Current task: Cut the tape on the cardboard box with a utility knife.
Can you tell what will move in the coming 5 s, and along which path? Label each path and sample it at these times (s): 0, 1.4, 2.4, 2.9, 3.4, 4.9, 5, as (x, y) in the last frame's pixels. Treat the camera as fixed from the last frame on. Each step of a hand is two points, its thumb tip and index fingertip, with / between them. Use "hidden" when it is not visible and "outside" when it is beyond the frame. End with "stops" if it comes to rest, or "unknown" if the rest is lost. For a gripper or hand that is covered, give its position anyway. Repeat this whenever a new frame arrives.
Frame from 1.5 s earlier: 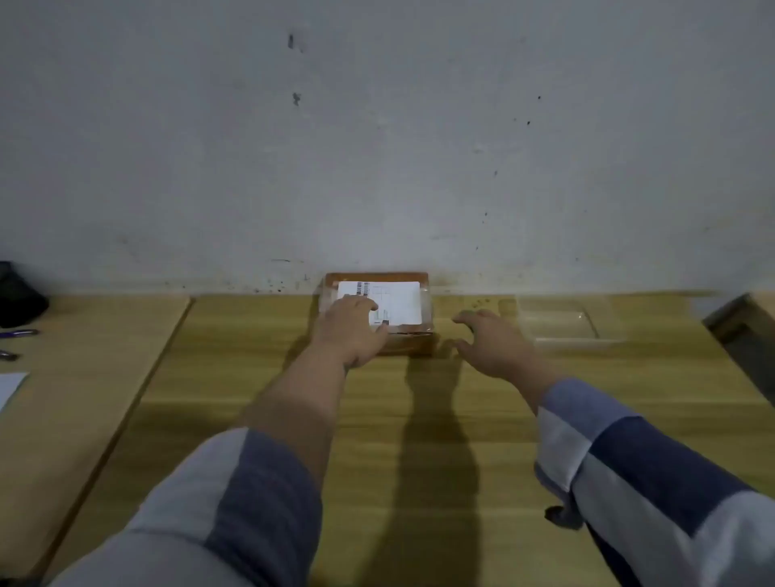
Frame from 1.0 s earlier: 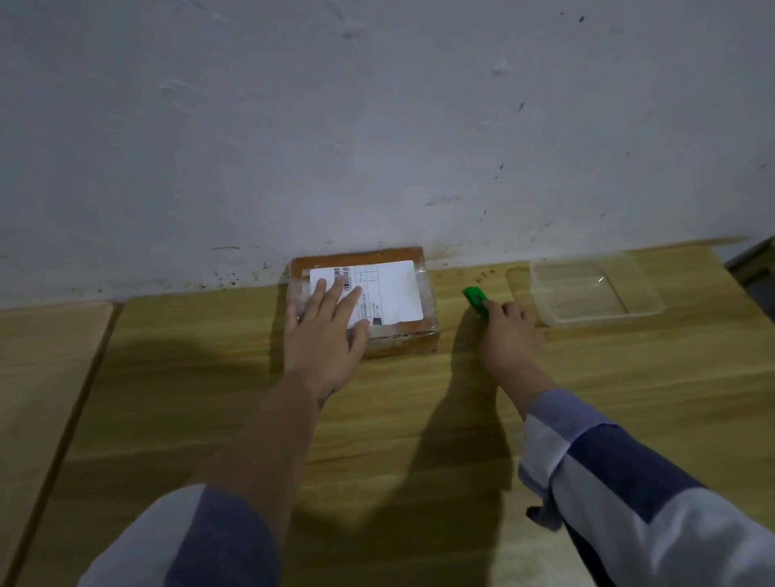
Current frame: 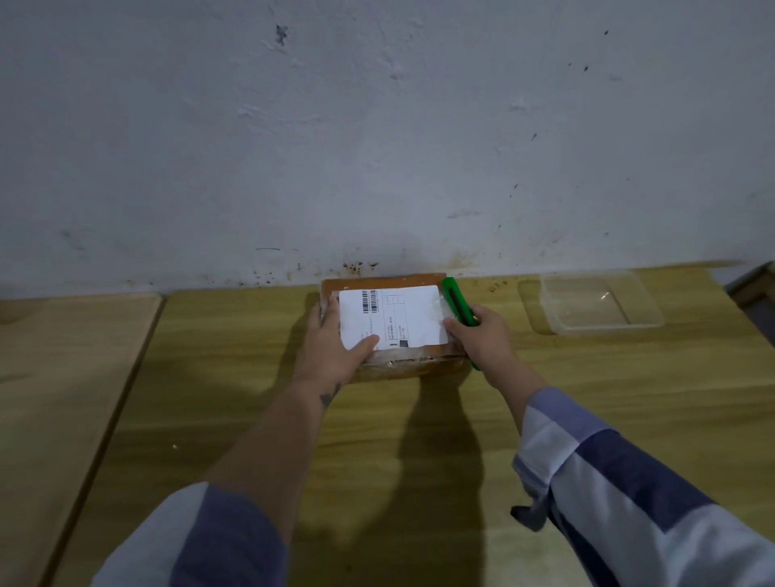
taped cardboard box with white label: (391, 323) (423, 411) stops
green utility knife: (463, 306) (539, 429) (535, 407) (543, 418) (549, 412) (540, 428) (540, 434)
left hand: (375, 334)/(330, 289) (468, 465)/(420, 391) (468, 463)/(422, 391) (464, 457)/(421, 390) (470, 462)/(424, 391) stops
right hand: (446, 317)/(456, 310) (549, 452)/(544, 397) (545, 420)/(539, 382) (553, 430)/(532, 394) (558, 419)/(542, 381) (556, 441)/(536, 398) (555, 444)/(535, 401)

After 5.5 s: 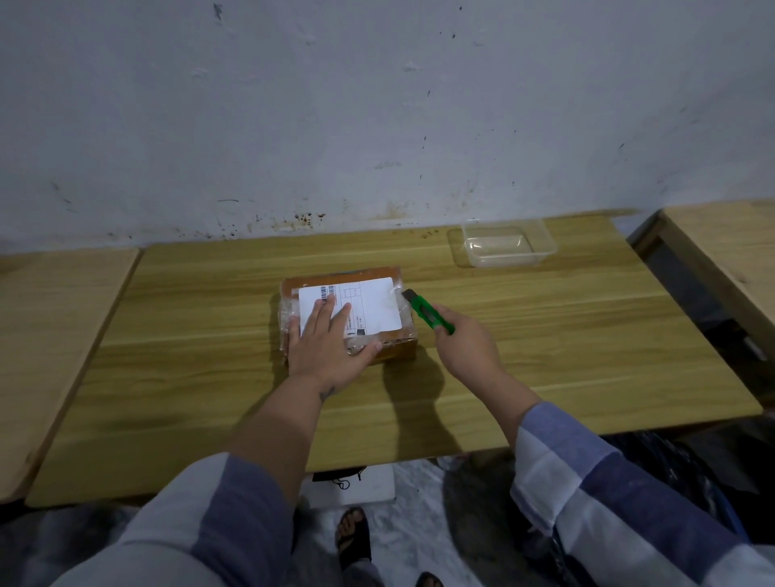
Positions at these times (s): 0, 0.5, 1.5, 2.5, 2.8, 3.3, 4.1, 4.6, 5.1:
green utility knife: (436, 318) (437, 304) (438, 302) (448, 344) (452, 355) (451, 348) (415, 366) (401, 379) (414, 366)
left hand: (380, 339)/(347, 298) (414, 340)/(378, 269) (409, 334)/(371, 271) (414, 336)/(375, 271) (413, 337)/(375, 272) (393, 348)/(354, 283) (314, 373)/(317, 299) (337, 365)/(323, 297) (323, 384)/(340, 313)
right hand: (441, 325)/(434, 300) (440, 308)/(436, 285) (442, 307)/(434, 284) (454, 347)/(446, 324) (458, 360)/(449, 336) (457, 354)/(448, 328) (416, 375)/(422, 347) (399, 396)/(421, 361) (409, 378)/(435, 354)

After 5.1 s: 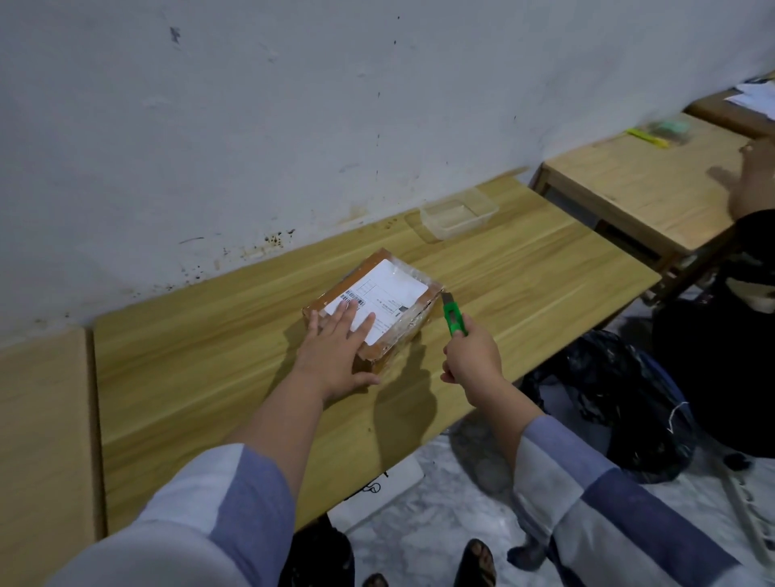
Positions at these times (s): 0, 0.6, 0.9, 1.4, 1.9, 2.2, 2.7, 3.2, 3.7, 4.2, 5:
green utility knife: (457, 327) (430, 344) (431, 346) (438, 327) (423, 337) (421, 340) (418, 356) (415, 362) (411, 372) (435, 360) (415, 313)
left hand: (384, 374)/(371, 307) (380, 377)/(369, 309) (380, 375)/(368, 308) (393, 369)/(369, 306) (397, 367)/(369, 305) (396, 367)/(369, 306) (391, 365)/(369, 306) (392, 365)/(368, 306) (392, 366)/(367, 305) (397, 367)/(366, 304) (380, 344)/(298, 303)
right hand: (460, 336)/(467, 311) (429, 347)/(438, 323) (431, 349)/(438, 327) (443, 326)/(427, 323) (425, 347)/(415, 348) (422, 350)/(410, 349) (414, 364)/(410, 358) (413, 372)/(412, 357) (411, 384)/(408, 368) (437, 365)/(425, 334) (411, 306)/(408, 307)

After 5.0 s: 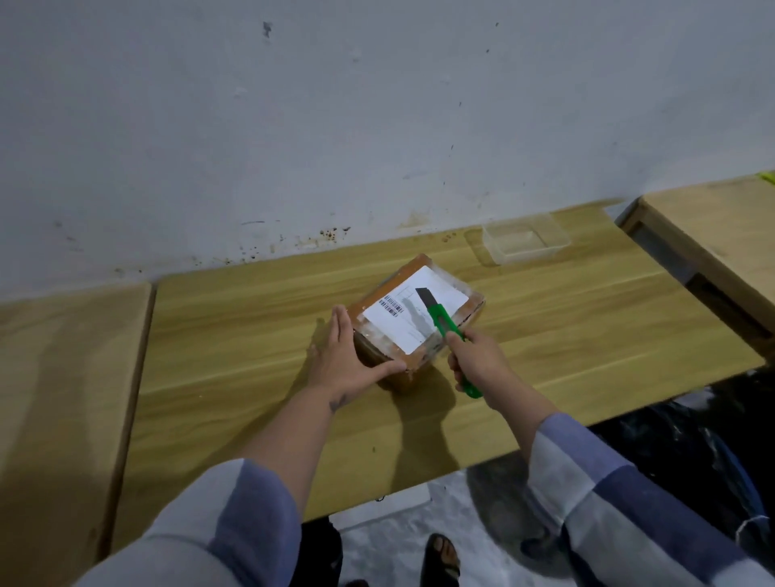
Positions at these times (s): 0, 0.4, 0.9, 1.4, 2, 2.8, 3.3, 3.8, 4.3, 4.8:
taped cardboard box with white label: (413, 316) (435, 298) (425, 275) (428, 275) (439, 283) (438, 284) (438, 288) (436, 292) (433, 295) (428, 300)
green utility knife: (453, 340) (471, 311) (464, 278) (470, 283) (505, 361) (485, 360) (469, 367) (455, 381) (485, 396) (498, 382)
left hand: (408, 365)/(338, 303) (436, 343)/(361, 290) (403, 317)/(373, 280) (398, 312)/(388, 285) (440, 343)/(442, 299) (414, 326)/(446, 303) (404, 334)/(438, 303) (404, 340)/(435, 306) (395, 342)/(434, 311) (414, 348)/(432, 319)
right hand: (449, 333)/(447, 331) (470, 303)/(465, 302) (457, 289)/(461, 263) (459, 295)/(471, 275) (503, 368)/(522, 338) (488, 354)/(495, 339) (473, 365)/(476, 346) (459, 381)/(467, 359) (483, 391)/(481, 375) (497, 389)/(486, 368)

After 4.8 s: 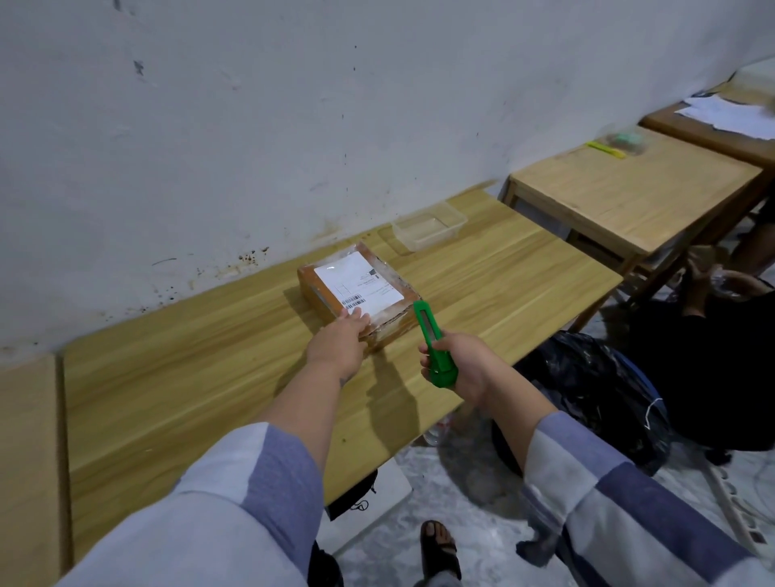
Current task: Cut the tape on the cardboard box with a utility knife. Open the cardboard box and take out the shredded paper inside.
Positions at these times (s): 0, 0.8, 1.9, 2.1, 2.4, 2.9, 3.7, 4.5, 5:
taped cardboard box with white label: (358, 292) (361, 293) (336, 301) (314, 297) (318, 308) stops
green utility knife: (435, 344) (407, 265) (378, 259) stops
left hand: (357, 337)/(366, 308) (371, 275)/(340, 256) (359, 276)/(339, 259) (354, 287)/(340, 270) (349, 318)/(323, 296) (308, 351)/(251, 325) (302, 355)/(275, 333) (300, 353)/(271, 333) (300, 354)/(264, 332)
right hand: (434, 347)/(422, 333) (399, 258)/(409, 254) (359, 256)/(353, 254) (361, 278)/(361, 274) (365, 303)/(376, 295) (359, 321)/(350, 313) (360, 316)/(349, 306) (317, 327)/(315, 333) (322, 328)/(313, 325)

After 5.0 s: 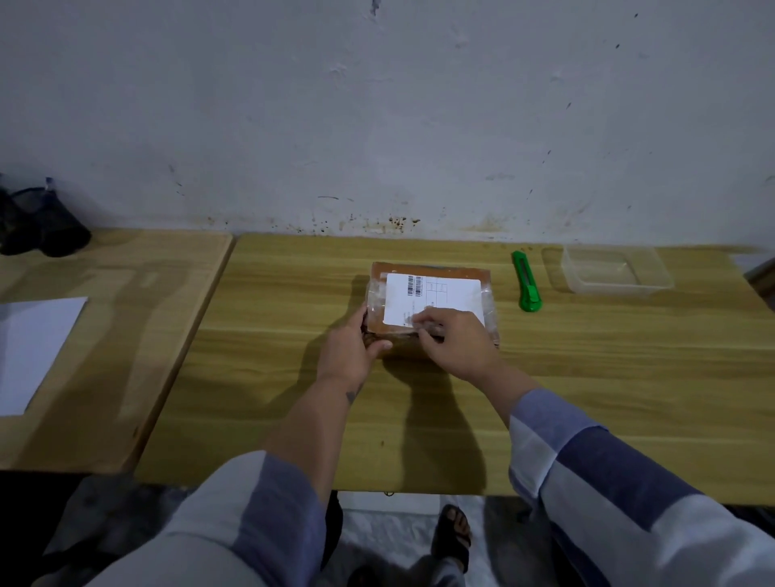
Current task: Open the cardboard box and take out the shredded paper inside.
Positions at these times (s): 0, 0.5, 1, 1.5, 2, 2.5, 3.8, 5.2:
taped cardboard box with white label: (431, 307) (433, 309) (435, 308) (431, 310) (434, 303) (460, 281) (466, 290) (463, 290)
green utility knife: (526, 281) (524, 278) (517, 288) (525, 328) (489, 349) (492, 370) (487, 364) (501, 374)
left hand: (389, 340)/(369, 302) (389, 343)/(386, 297) (390, 344)/(386, 299) (392, 341)/(388, 295) (404, 336)/(394, 293) (451, 320)/(429, 280) (449, 343)/(446, 301) (457, 342)/(454, 293)
right hand: (420, 329)/(413, 321) (528, 293)/(533, 281) (524, 306)/(532, 295) (525, 349)/(525, 317) (479, 362)/(488, 337) (487, 379)/(505, 344) (490, 363)/(490, 336) (502, 371)/(509, 340)

